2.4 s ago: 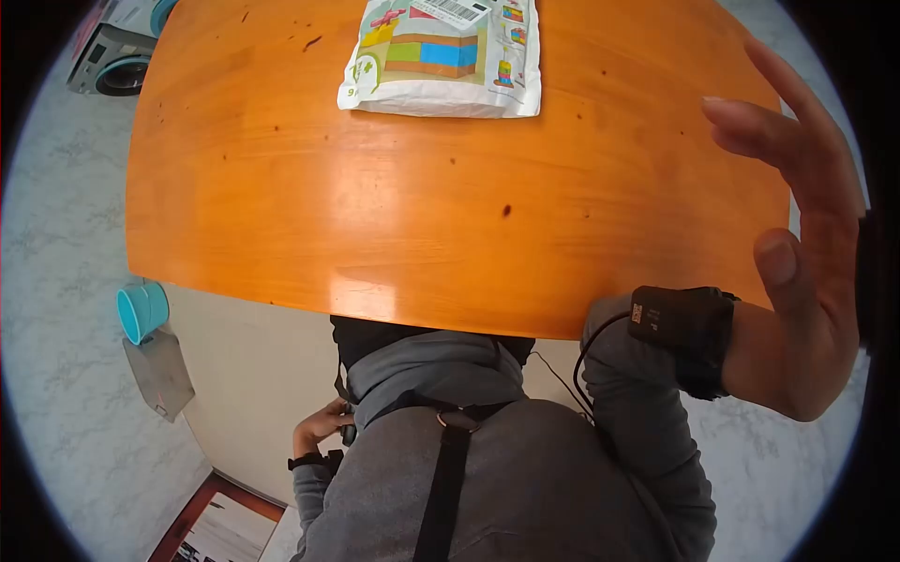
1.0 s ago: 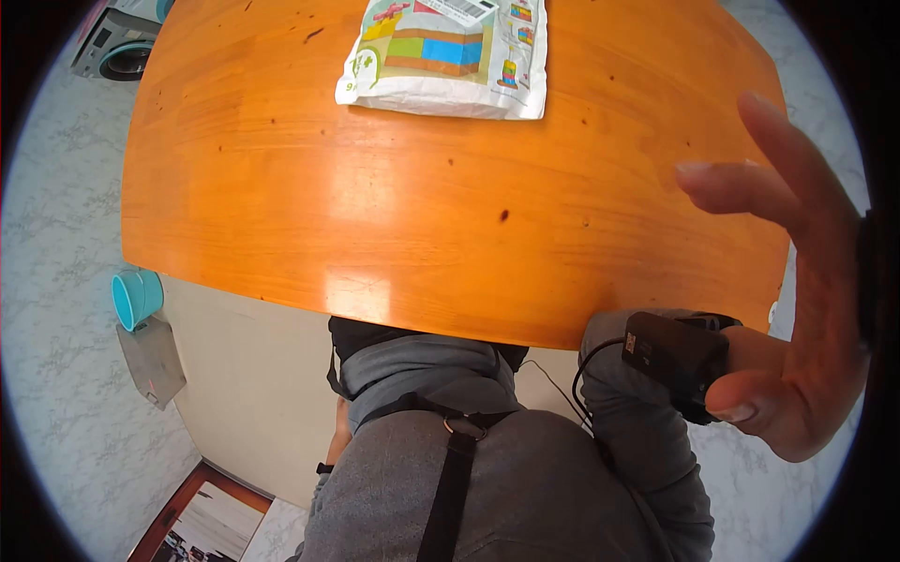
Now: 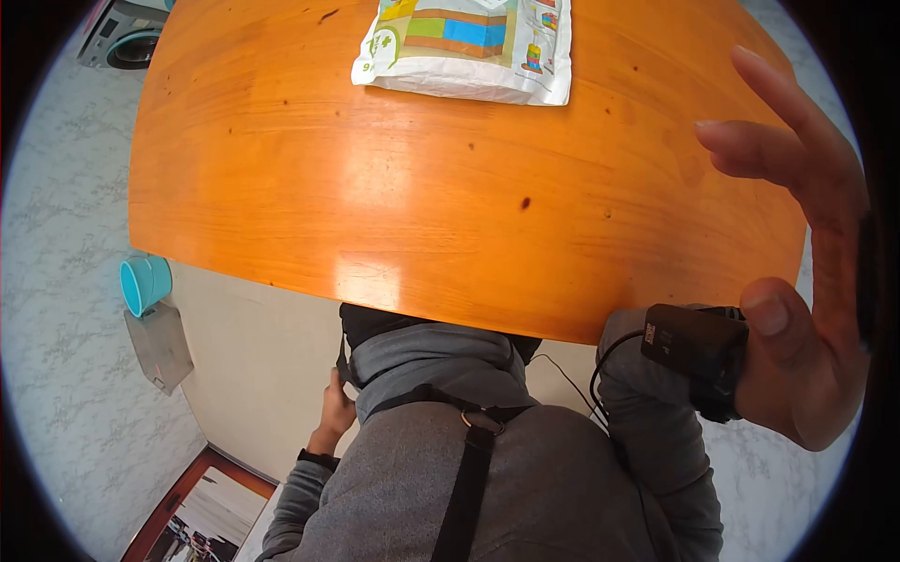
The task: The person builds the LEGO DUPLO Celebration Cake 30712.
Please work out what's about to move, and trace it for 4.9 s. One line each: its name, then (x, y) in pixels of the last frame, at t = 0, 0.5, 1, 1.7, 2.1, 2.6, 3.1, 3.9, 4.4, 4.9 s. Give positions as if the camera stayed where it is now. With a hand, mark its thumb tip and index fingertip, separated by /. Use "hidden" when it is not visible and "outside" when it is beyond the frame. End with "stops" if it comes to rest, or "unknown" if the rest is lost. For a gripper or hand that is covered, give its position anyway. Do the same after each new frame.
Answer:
white LEGO DUPLO bag: (464, 25) (464, 25) (464, 25) (464, 25) (464, 25) outside (451, 11) stops
left hand: (367, 393)/(345, 365) (368, 368)/(356, 354) (357, 370)/(358, 359) (189, 177)/(184, 172) outside outside outside outside outside outside
right hand: (718, 341)/(754, 86) (712, 336)/(744, 90) (690, 342)/(719, 97) outside outside outside outside outside outside outside/(602, 7)

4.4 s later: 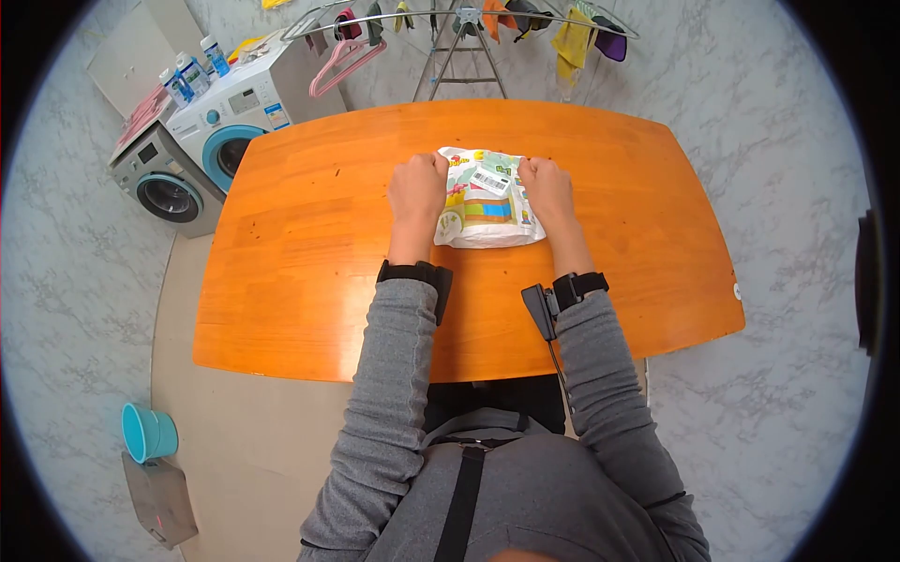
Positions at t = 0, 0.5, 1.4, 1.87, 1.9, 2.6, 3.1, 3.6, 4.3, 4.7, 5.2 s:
left hand: (434, 149)/(428, 173) (427, 154)/(412, 171) (413, 158)/(398, 176) (441, 169)/(427, 181) (443, 170)/(428, 181) (450, 162)/(436, 173) (432, 169)/(422, 177) (436, 173)/(423, 180) (431, 184)/(420, 192) stops
right hand: (519, 157)/(525, 175) (536, 161)/(546, 179) (546, 164)/(566, 182) (530, 158)/(547, 174) (530, 158)/(546, 175) (515, 170)/(527, 181) (529, 171)/(533, 173) (519, 167)/(521, 171) (511, 175)/(515, 182) (512, 173)/(515, 179) (511, 166)/(514, 173)

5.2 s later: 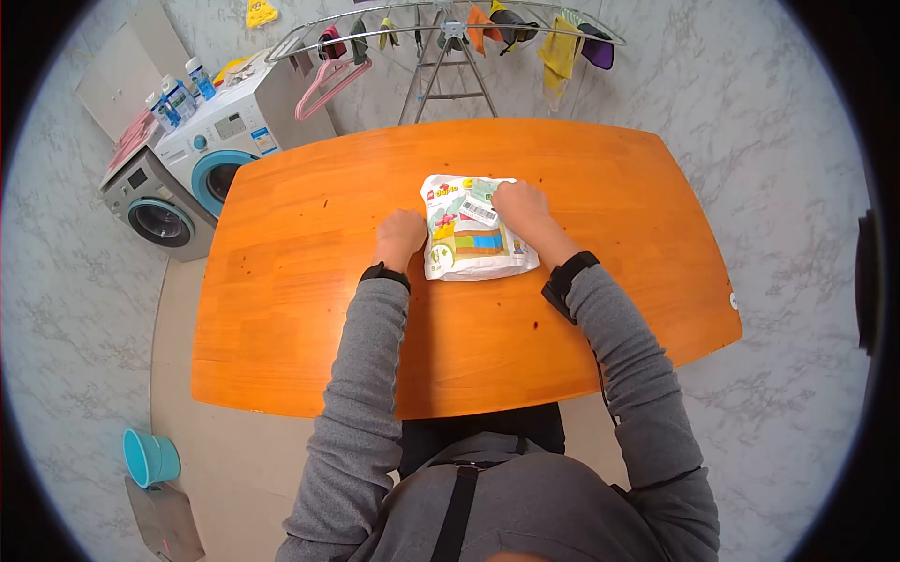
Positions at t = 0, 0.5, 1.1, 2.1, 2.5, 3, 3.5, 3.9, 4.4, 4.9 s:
left hand: (417, 220)/(413, 224) (423, 201)/(414, 211) (417, 192)/(413, 198) (422, 208)/(416, 211) (424, 211)/(418, 213) (425, 210)/(411, 214) (427, 208)/(413, 213) (432, 202)/(419, 210) (426, 191)/(414, 202) (432, 191)/(419, 200)
right hand: (501, 192)/(505, 198) (520, 198)/(524, 198) (522, 195)/(523, 196) (510, 193)/(518, 200) (510, 196)/(516, 200) (514, 199)/(523, 202) (527, 199)/(530, 199) (534, 183)/(538, 186) (517, 182)/(517, 187) (518, 189)/(516, 193)

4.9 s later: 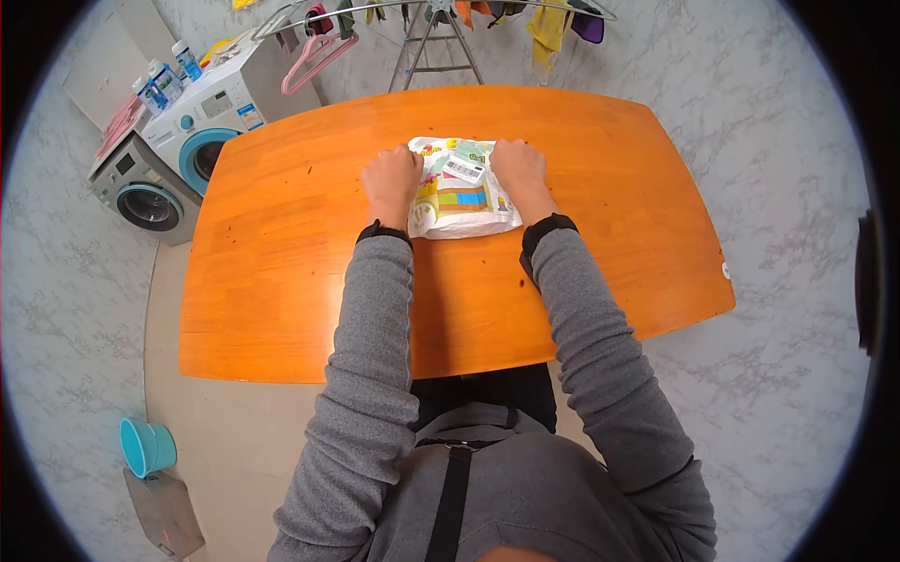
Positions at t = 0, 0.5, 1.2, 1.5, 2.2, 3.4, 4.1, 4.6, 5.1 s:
white LEGO DUPLO bag: (461, 188) (462, 189) (463, 191) (463, 190) (462, 190) (460, 224) (459, 234) (467, 217) (481, 246)
right hand: (502, 149)/(501, 153) (493, 148)/(492, 153) (495, 151)/(498, 153) (499, 149)/(498, 155) (504, 123)/(513, 136) (507, 195)/(487, 204) (517, 176)/(490, 209) (534, 165)/(528, 190) (557, 193)/(519, 223)

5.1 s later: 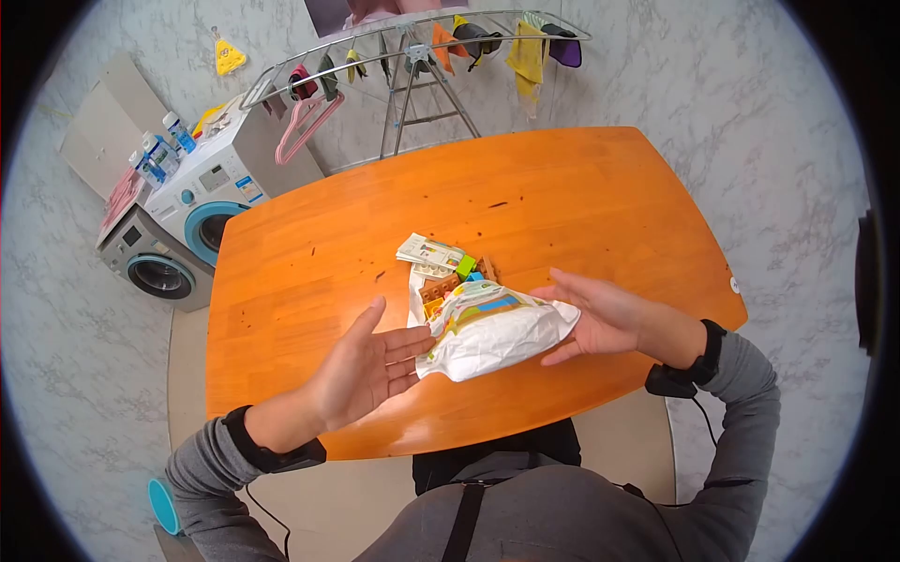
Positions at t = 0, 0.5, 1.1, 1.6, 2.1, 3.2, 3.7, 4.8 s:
white LEGO DUPLO bag: (485, 326) (518, 373) (403, 378) (331, 362) (328, 358) (328, 358) (328, 358) (337, 345)
left hand: (376, 290)/(433, 333) (427, 393)/(466, 385) (349, 425)/(338, 404) (297, 406)/(284, 396) (293, 416)/(291, 401) (309, 413)/(303, 394) (309, 415)/(294, 396) (393, 405)/(394, 391)
right hand: (554, 267)/(520, 299) (601, 353)/(565, 345) (529, 413)/(516, 384) (553, 370)/(546, 363) (549, 373)/(544, 367) (561, 361)/(561, 353) (569, 365)/(567, 359) (449, 258)/(452, 240)

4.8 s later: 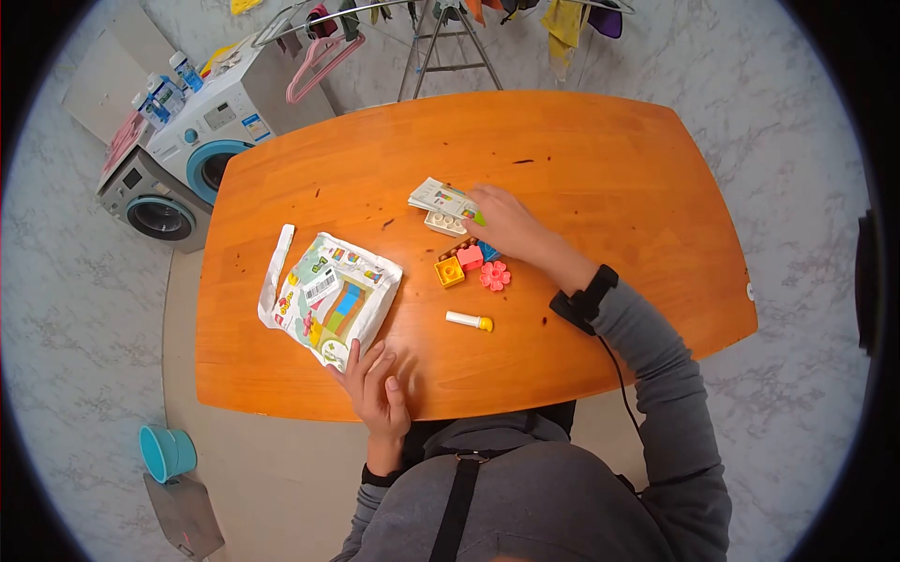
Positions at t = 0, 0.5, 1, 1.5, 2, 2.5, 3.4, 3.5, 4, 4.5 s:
folded instruction leaflet: (443, 200) (453, 196) (507, 360) (559, 313) (506, 365) (483, 337) (481, 347) (467, 343) (460, 376) (457, 355)
left hand: (390, 370)/(393, 353) (388, 372)/(393, 361) (425, 372)/(424, 364) (430, 370)/(426, 357) (464, 370)/(459, 342) (455, 361)/(445, 362) (429, 361)/(420, 353) (419, 345)/(394, 328) (380, 323)/(436, 335) (441, 352)/(433, 350)
right hand: (467, 212)/(471, 193) (474, 195)/(476, 189) (542, 357)/(536, 347) (594, 326)/(593, 316) (515, 341)/(510, 321) (509, 345)/(520, 300) (522, 376)/(538, 296) (516, 383)/(525, 303) (517, 380)/(486, 335) (520, 310)/(505, 314)

